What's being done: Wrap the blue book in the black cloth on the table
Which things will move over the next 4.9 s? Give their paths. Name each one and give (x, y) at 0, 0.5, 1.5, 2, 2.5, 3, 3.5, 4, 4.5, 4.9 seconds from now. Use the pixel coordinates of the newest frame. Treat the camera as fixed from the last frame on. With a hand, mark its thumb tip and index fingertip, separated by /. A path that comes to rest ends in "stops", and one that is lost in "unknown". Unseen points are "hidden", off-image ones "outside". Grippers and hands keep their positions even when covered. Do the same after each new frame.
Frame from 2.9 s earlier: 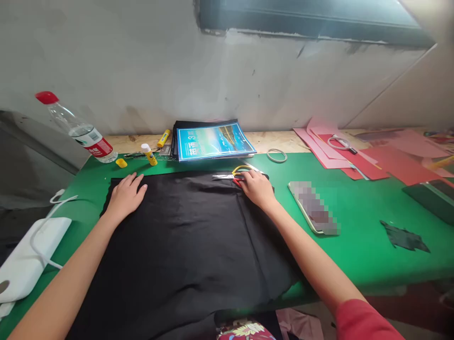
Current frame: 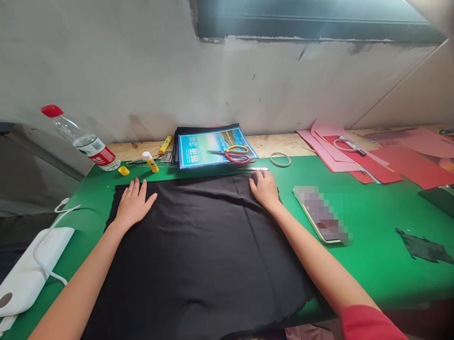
scissors with red and yellow handles: (231, 154) (231, 154) (231, 154) (231, 154) (231, 153) (229, 149) (232, 144) (226, 144) stops
blue textbook: (214, 148) (214, 148) (214, 148) (214, 148) (214, 148) (214, 143) (195, 144) (206, 183) (221, 234) (213, 224)
black cloth with colorful print: (199, 247) (198, 236) (200, 240) (203, 248) (177, 256) stops
left hand: (153, 194)/(143, 181) (157, 189)/(145, 177) (154, 187)/(150, 178) (156, 188)/(150, 176) (179, 170)/(181, 172) (192, 147)/(190, 146) (173, 140)/(172, 138) unknown
right hand: (251, 179)/(251, 175) (253, 174)/(252, 172) (259, 172)/(256, 170) (260, 170)/(257, 168) (246, 158)/(241, 153) (241, 153)/(238, 154) (237, 148)/(239, 148) (221, 149)/(224, 146) (268, 213)/(241, 221) (237, 224)/(235, 215)

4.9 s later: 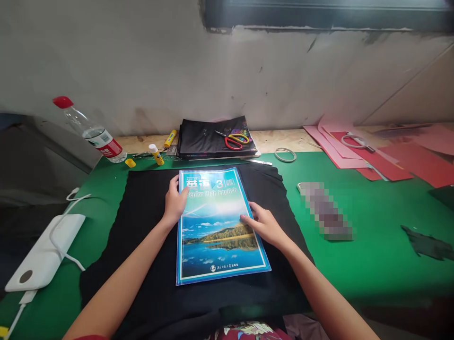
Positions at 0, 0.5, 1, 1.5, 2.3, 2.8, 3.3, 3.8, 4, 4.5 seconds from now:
blue textbook: (217, 216) (218, 215) (226, 217) (234, 216) (236, 218) (238, 217) stops
black cloth with colorful print: (167, 255) (167, 255) (167, 255) (167, 255) (167, 255) (167, 255) (167, 255) (193, 243) stops
left hand: (188, 186)/(181, 174) (202, 234)/(187, 208) (194, 252)/(193, 225) (207, 252)/(201, 224) (212, 272)/(202, 235) (212, 277)/(208, 236) (215, 277)/(211, 237) (145, 209)/(140, 203) (144, 203)/(145, 206) (150, 206)/(146, 211)
right hand: (241, 215)/(239, 208) (242, 218)/(241, 200) (249, 217)/(247, 200) (259, 217)/(258, 203) (273, 236)/(270, 221) (277, 239)/(274, 224) stops

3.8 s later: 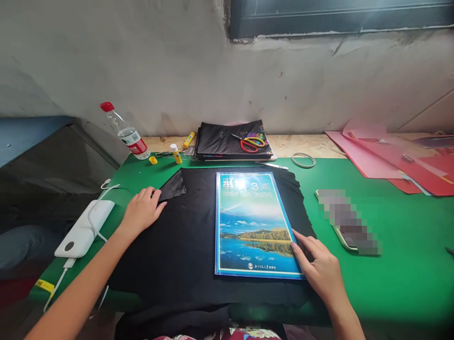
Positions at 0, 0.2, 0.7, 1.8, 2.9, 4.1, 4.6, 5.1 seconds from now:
black cloth with colorful print: (206, 234) (206, 234) (204, 234) (253, 235) (251, 231) (218, 222) (218, 221) (217, 227)
left hand: (164, 201)/(160, 195) (164, 196)/(164, 199) (169, 199)/(165, 203) (309, 178)/(304, 179) (229, 213)/(214, 212) (218, 314)/(225, 269) (217, 327)/(229, 282) (193, 244)/(200, 224)
right hand: (293, 242)/(289, 231) (294, 242)/(290, 231) (294, 242)/(290, 230) (299, 241)/(292, 229) (290, 233)/(290, 235) (269, 240)/(263, 242) (253, 232)/(256, 238) (260, 232)/(257, 231)

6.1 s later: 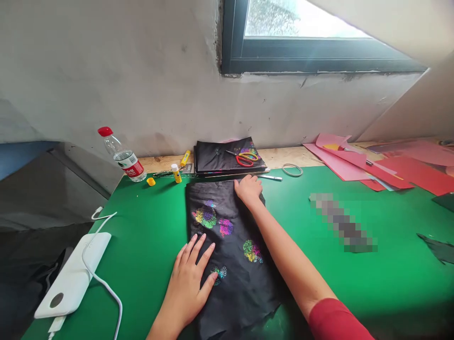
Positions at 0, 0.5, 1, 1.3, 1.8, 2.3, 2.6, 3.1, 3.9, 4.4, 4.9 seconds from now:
left hand: (211, 270)/(216, 244) (209, 266)/(215, 245) (205, 263)/(211, 242) (206, 263)/(211, 244) (203, 263)/(208, 245) (203, 263)/(208, 243) (206, 265)/(208, 242) (207, 264)/(209, 242) (207, 264)/(209, 242) (207, 264)/(203, 237) (200, 260)/(197, 238)
right hand: (237, 181)/(246, 178) (245, 180)/(247, 179) (243, 180)/(248, 179) (248, 178)/(249, 178) (250, 178)/(251, 178) (253, 181)/(258, 181) (269, 216)/(270, 216) (273, 235)/(278, 240) (276, 234)/(280, 240) (278, 235)/(281, 240) (280, 235)/(283, 240)

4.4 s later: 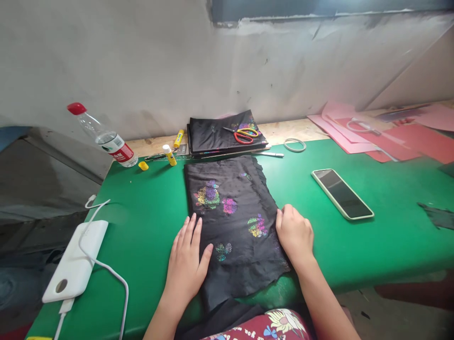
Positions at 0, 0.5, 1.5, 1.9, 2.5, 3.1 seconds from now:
left hand: (208, 244)/(202, 219) (201, 240)/(196, 220) (197, 237)/(196, 219) (196, 193)/(193, 180) (190, 178)/(190, 170) (190, 178)/(190, 170)
right hand: (278, 211)/(281, 217) (280, 212)/(283, 216) (251, 163)/(252, 161) stops

